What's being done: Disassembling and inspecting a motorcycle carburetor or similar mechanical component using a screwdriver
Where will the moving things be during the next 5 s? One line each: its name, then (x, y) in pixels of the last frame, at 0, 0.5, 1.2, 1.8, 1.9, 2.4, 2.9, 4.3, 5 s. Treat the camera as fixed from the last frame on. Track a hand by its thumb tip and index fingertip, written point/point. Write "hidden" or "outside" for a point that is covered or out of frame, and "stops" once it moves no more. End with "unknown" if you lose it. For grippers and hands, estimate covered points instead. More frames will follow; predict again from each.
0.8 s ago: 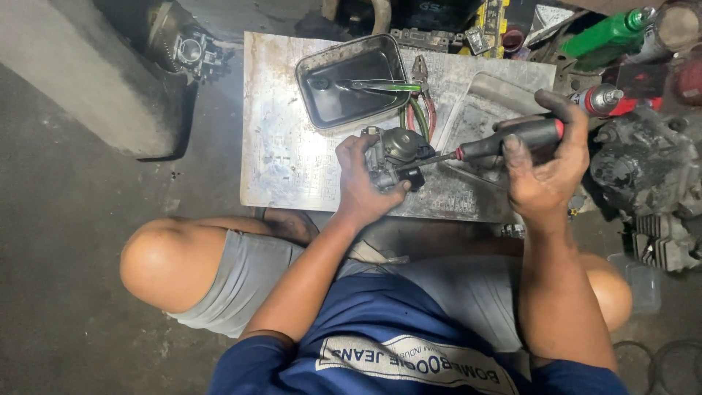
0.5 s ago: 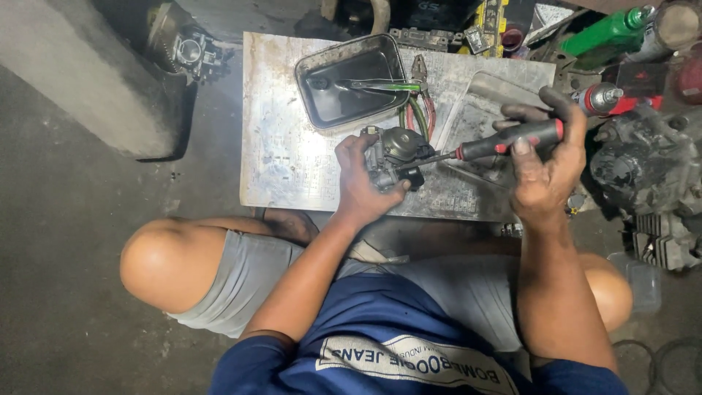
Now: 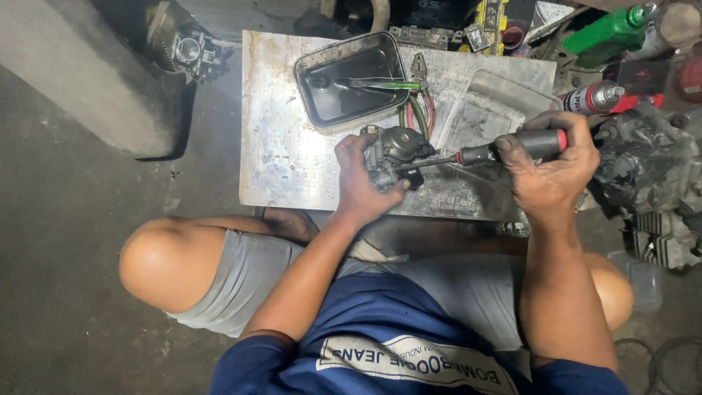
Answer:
metal carburetor with round cap: (395, 157) (397, 157) (404, 160) (407, 165) stops
left hand: (406, 183)/(372, 135) (406, 186)/(372, 135) (408, 184)/(400, 155) (410, 178)/(401, 154) (410, 180)/(402, 154) (410, 180)/(402, 157) (411, 179)/(401, 155) (411, 181)/(403, 156) (412, 180)/(402, 160)
right hand: (497, 140)/(537, 127) (523, 155)/(532, 124) (528, 155)/(536, 130) (518, 124)/(528, 123) (518, 122)/(528, 127) (521, 139)/(535, 125) (529, 142)/(536, 118) (516, 130)/(534, 123) (516, 131)/(539, 125)

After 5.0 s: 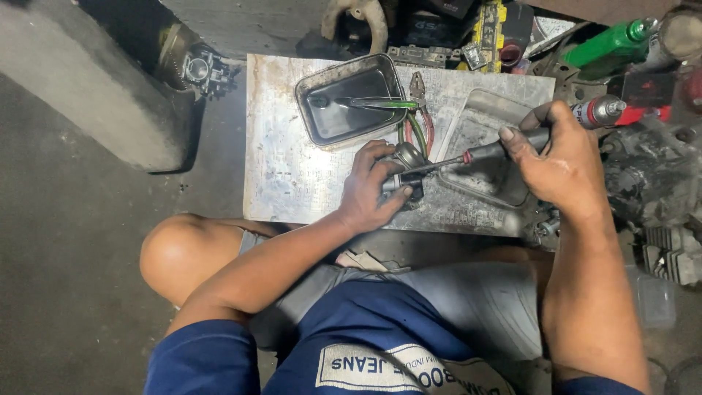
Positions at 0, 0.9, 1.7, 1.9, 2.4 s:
right hand: (509, 138)/(533, 131) (507, 142)/(530, 130) (518, 142)/(532, 135) (521, 147)/(531, 134) (516, 155)/(528, 149)

